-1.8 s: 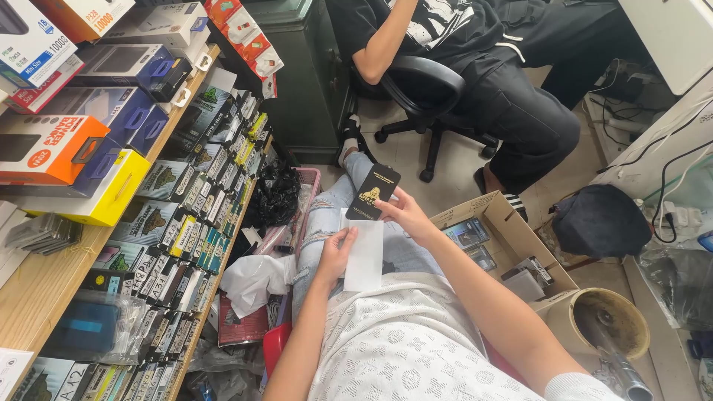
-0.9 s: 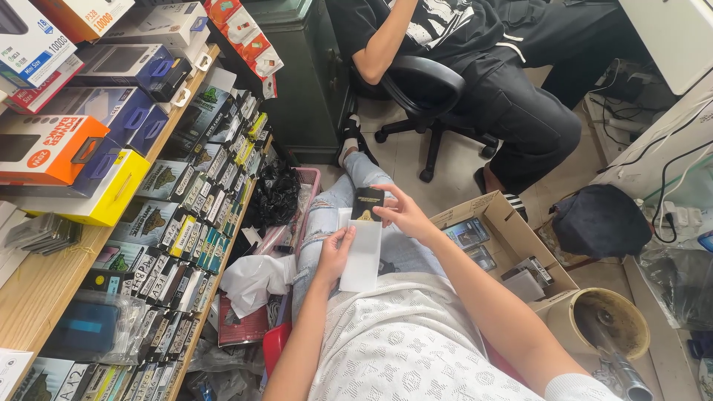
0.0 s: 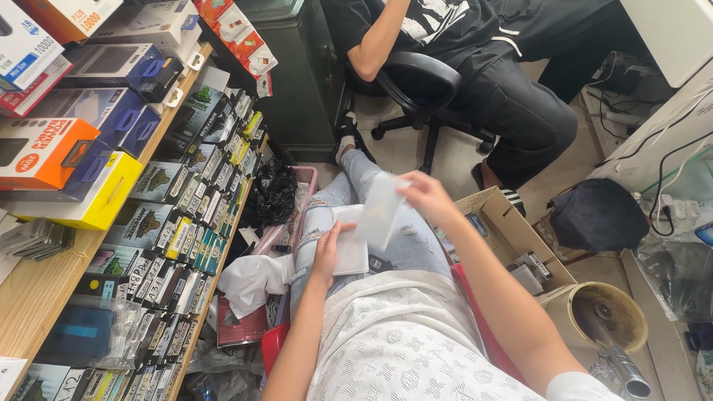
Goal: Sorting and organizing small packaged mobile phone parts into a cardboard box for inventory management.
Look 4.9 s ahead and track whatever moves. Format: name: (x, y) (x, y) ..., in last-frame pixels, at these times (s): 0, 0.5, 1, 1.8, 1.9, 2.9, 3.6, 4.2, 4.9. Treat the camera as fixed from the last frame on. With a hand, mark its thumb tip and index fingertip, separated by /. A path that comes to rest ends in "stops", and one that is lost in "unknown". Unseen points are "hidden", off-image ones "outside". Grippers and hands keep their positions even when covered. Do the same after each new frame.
white translucent sleeve: (379, 211) (503, 230) (516, 275) (508, 290) (508, 289) hidden hidden hidden hidden
white translucent sleeve: (350, 242) (352, 239) (353, 238) (354, 238) (354, 240) (354, 238) (364, 232) (363, 227) (360, 232)
left hand: (338, 222)/(355, 224) (341, 223)/(358, 224) (343, 224)/(360, 224) (344, 224)/(360, 224) (344, 224)/(360, 224) (349, 236)/(359, 225) (358, 233)/(353, 217) (360, 228)/(363, 228) (363, 227)/(364, 232)
right hand: (408, 184)/(406, 176) (525, 231)/(529, 228) (531, 272)/(533, 270) (514, 281)/(514, 278) (521, 278)/(520, 275) (464, 189)/(463, 184) (375, 203)/(378, 195) (378, 194)/(376, 198) (377, 194)/(378, 195)

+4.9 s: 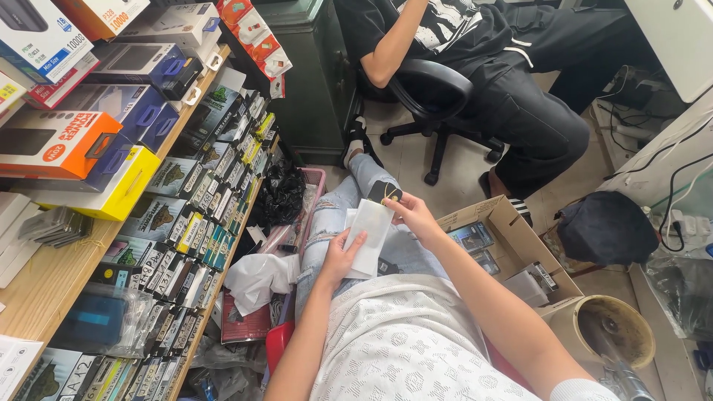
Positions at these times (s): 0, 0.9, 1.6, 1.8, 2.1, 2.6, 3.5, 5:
black screen protector with gold warrior print: (383, 194) (377, 208) (364, 200) (369, 204) (373, 207) stops
white translucent sleeve: (367, 235) (365, 247) (357, 245) (360, 247) stops
stack of white sleeved screen protectors: (354, 256) (358, 265) (355, 263) (357, 266) stops
left hand: (370, 230)/(371, 236) (368, 226)/(368, 238) (353, 224)/(357, 232) (359, 224)/(362, 234) stops
right hand: (385, 198)/(385, 200) (389, 196)/(392, 183) (365, 228)/(352, 217) (378, 205)/(371, 185) (378, 206)/(374, 181) (365, 226)/(351, 213) (364, 236)/(350, 224) (375, 214)/(372, 185)

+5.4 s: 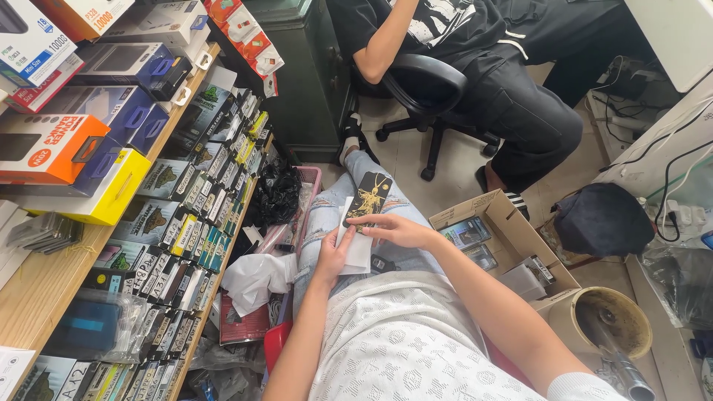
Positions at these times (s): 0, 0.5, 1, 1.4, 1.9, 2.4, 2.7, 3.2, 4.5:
black screen protector with gold warrior print: (369, 199) (371, 205) (354, 198) (356, 198) (369, 204) (369, 200) (374, 201) (373, 207) (373, 201)
right hand: (360, 228)/(346, 217) (378, 201)/(378, 174) (358, 237)/(343, 223) (363, 229)/(353, 229) (379, 200)/(383, 169) (360, 235)/(345, 219) (363, 216)/(351, 210) (366, 218)/(355, 200) (376, 202)/(374, 195)

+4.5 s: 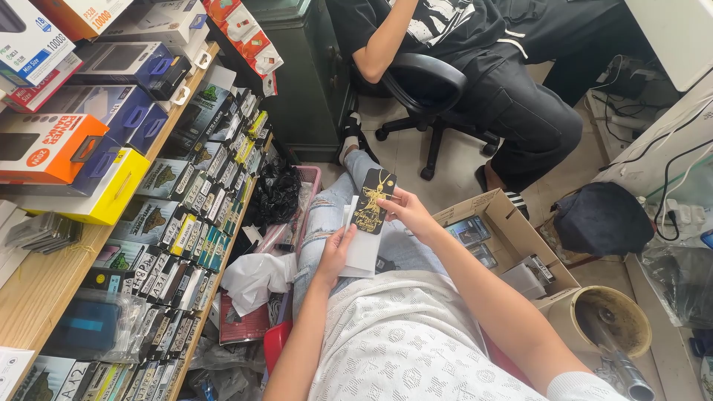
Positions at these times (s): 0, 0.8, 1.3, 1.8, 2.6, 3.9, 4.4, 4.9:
black screen protector with gold warrior print: (373, 200) (384, 185) (374, 194) (373, 194) (368, 203) hidden hidden hidden
white translucent sleeve: (362, 248) (361, 256) (359, 255) (360, 255) (360, 255) (366, 232) (453, 201) (507, 274)
stack of white sleeved screen protectors: (356, 271) (348, 216) (344, 215) (342, 215) (344, 215) (350, 253) (355, 245) (355, 244)
right hand: (377, 201)/(374, 195) (383, 190)/(386, 182) (382, 192)/(380, 186) (376, 200)/(374, 191) (370, 212)/(369, 190) (378, 207)/(374, 196) (487, 199)/(489, 191) (521, 268)/(524, 265)

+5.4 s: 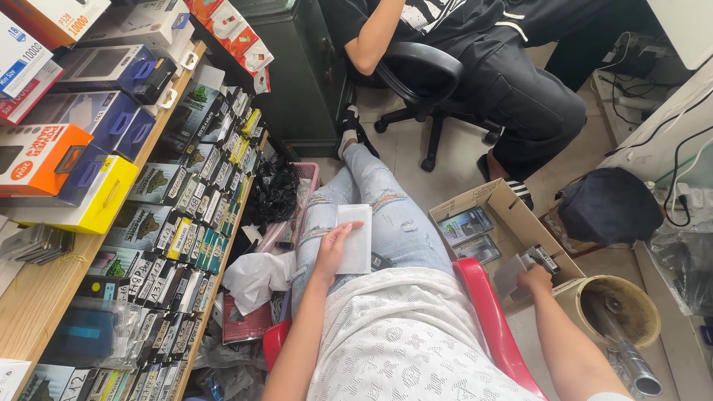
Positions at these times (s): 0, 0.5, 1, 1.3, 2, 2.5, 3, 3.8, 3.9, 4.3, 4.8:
black screen protector with gold warrior print: hidden hidden hidden hidden hidden hidden hidden (382, 185) (379, 185) (404, 174) (369, 204)
stack of white sleeved screen protectors: (353, 243) (354, 244) (355, 244) (353, 243) (346, 237) (347, 253) (348, 258) (350, 264) stops
left hand: (349, 226)/(362, 223) (349, 227)/(363, 224) (351, 229)/(363, 224) (352, 236)/(362, 225) (358, 233)/(358, 221) (361, 230)/(363, 225) (367, 232)/(367, 237) (365, 232)/(365, 236) (362, 231)/(363, 233) (353, 227)/(357, 229) (357, 226)/(362, 231)
right hand: (522, 275)/(529, 268) (523, 280)/(530, 271) (520, 275)/(540, 266) (493, 209)/(499, 203) (366, 212)/(367, 201) (373, 195)/(371, 194) (366, 199)/(367, 206) (379, 185)/(379, 192) (374, 185)/(378, 195) (409, 164)/(411, 178) (377, 196)/(387, 167)

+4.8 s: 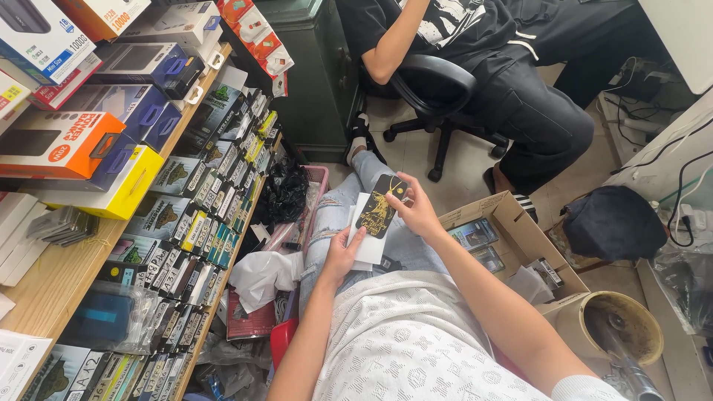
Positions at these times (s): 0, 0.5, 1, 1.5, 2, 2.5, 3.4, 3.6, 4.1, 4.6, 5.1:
black screen protector with gold warrior print: (381, 205) (371, 197) (378, 205) (377, 199) (382, 207) (380, 200) (378, 199) (377, 205) (372, 199) (379, 206) (365, 197)
left hand: (369, 225)/(373, 231) (357, 224)/(363, 229) (366, 225)/(369, 234) (364, 225)/(369, 230) (370, 226)/(374, 234) (366, 226)/(371, 232) (363, 225)/(368, 231) (366, 225)/(369, 232) (359, 224)/(363, 229) (368, 226)/(371, 233) (353, 222)/(359, 226)
right hand: (389, 198)/(399, 171) (363, 226)/(350, 215) (388, 192)/(387, 168) (365, 228)/(351, 219) (382, 198)/(381, 173) (366, 228)/(352, 218) (367, 223)/(355, 213) (375, 205)/(372, 181) (364, 232)/(350, 216) (382, 200)/(384, 172) (366, 231)/(351, 217)

